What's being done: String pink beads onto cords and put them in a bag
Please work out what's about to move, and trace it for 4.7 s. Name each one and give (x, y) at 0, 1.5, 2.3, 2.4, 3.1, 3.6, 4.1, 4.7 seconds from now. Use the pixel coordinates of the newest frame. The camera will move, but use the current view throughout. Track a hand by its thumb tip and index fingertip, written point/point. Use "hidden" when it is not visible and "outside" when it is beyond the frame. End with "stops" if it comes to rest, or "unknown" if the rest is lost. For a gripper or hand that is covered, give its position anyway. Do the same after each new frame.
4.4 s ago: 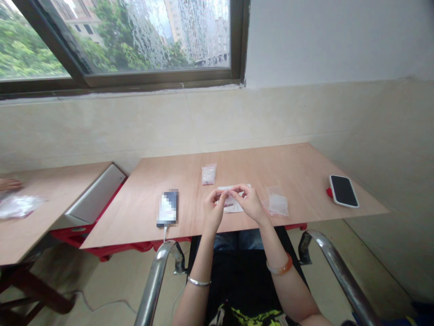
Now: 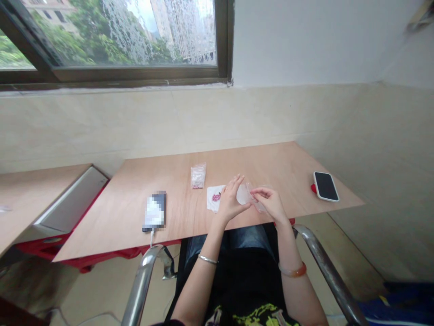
small clear zip bag: (245, 195) (228, 194) (215, 194) stops
left hand: (250, 204)/(245, 178) (232, 197)/(231, 184) (223, 194)/(215, 184) (225, 195)/(215, 184) (222, 195)/(217, 185) (218, 193)/(209, 181) (216, 195)/(213, 189) (216, 195)/(214, 192)
right hand: (254, 194)/(251, 194) (230, 194)/(230, 187) (226, 201)/(226, 200) (228, 201)/(227, 200) (230, 184)/(228, 182) (225, 201)/(223, 199) (230, 189)/(230, 189) (227, 189)/(225, 189)

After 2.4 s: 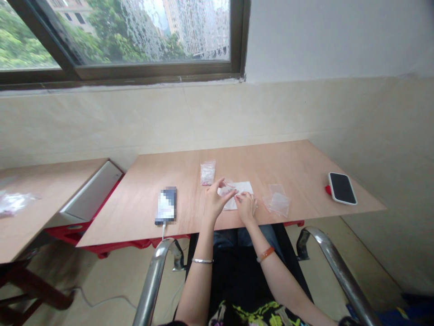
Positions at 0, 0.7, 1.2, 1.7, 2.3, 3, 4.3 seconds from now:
left hand: (236, 192)/(226, 180) (233, 191)/(227, 181) (229, 189)/(220, 177) (227, 191)/(223, 185) stops
right hand: (238, 198)/(236, 197) (241, 181)/(239, 179) (234, 198)/(233, 196) (241, 186)/(241, 186) (237, 185)/(235, 185) (226, 200)/(225, 197) (233, 199)/(232, 195)

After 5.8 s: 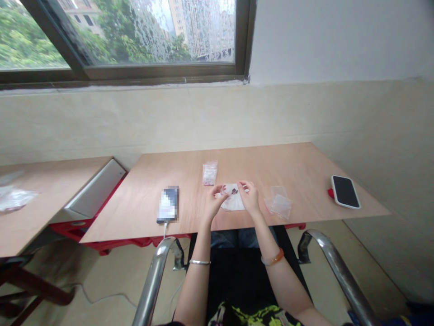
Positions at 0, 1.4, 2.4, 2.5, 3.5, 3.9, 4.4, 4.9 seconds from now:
right hand: (239, 184)/(237, 184) (241, 183)/(240, 183) (238, 195)/(239, 196) (240, 191)/(241, 193) (239, 187)/(235, 184) (233, 198)/(227, 188) (231, 192)/(230, 190) (226, 201)/(228, 199)

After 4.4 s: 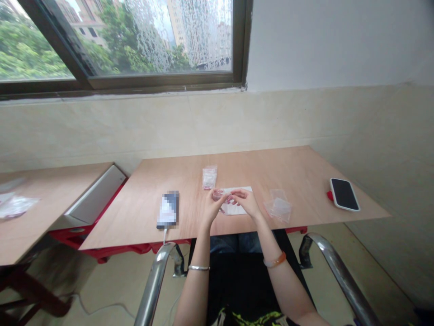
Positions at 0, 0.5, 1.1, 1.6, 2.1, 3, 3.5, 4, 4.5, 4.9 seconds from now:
small clear zip bag: (224, 197) (219, 197) (225, 196) (229, 195) (234, 191) stops
left hand: (228, 194)/(224, 193) (227, 196)/(222, 194) (232, 199)/(227, 197) (232, 200)/(230, 199) (230, 195)/(230, 196) (224, 186)/(224, 186) (227, 186)/(229, 191) (229, 185)/(232, 189) (228, 186)/(230, 189) (234, 188)/(235, 191)
right hand: (232, 196)/(230, 194) (227, 205)/(229, 203) (227, 195)/(227, 194) (236, 191)/(234, 194) (246, 184)/(244, 186) (236, 192)/(234, 193) (240, 187)/(238, 186) (244, 184)/(242, 187) (239, 186)/(237, 186) (238, 188)/(235, 189)

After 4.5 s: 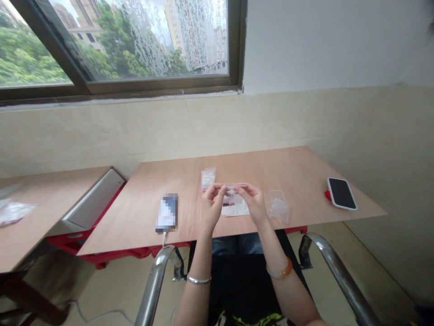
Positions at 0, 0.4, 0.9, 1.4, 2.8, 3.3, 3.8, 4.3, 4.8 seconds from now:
small clear zip bag: (231, 193) (231, 193) (232, 193) (231, 189) (207, 177) (208, 181) stops
small clear zip bag: hidden hidden hidden hidden hidden (276, 204) (276, 203) (241, 184) (241, 199)
left hand: (226, 188)/(228, 191) (232, 190)/(233, 193) (231, 191)/(234, 193) (225, 190)/(228, 189) (211, 180)/(206, 173) (274, 217)/(275, 213) (268, 205)/(271, 202) (245, 197)/(242, 189) (248, 206)/(244, 191)
right hand: (237, 188)/(235, 188) (236, 190)/(233, 191) (233, 191)/(231, 190) (238, 185)/(229, 188) (219, 183)/(219, 177) unknown

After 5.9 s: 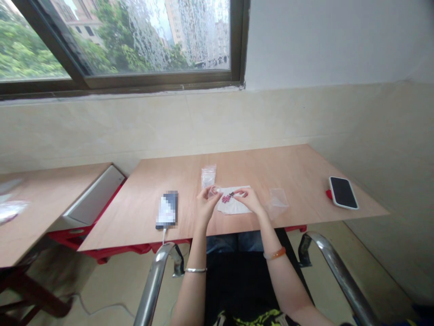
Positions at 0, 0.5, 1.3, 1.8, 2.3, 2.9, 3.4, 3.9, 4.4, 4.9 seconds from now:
left hand: (223, 193)/(219, 188) (222, 196)/(215, 193) (230, 198)/(228, 194) (228, 197)/(224, 190) (231, 198)/(227, 191) (232, 199)/(228, 196) (228, 198)/(223, 194) (229, 198)/(223, 192) (233, 200)/(227, 196) (232, 200)/(227, 197)
right hand: (234, 197)/(233, 194) (224, 201)/(223, 201) (226, 192)/(225, 191) (235, 197)/(236, 196) (236, 193)/(236, 194) (232, 187)/(230, 187) (227, 203)/(231, 201) (231, 201)/(230, 201) (228, 188)/(229, 187) (238, 185)/(236, 188)

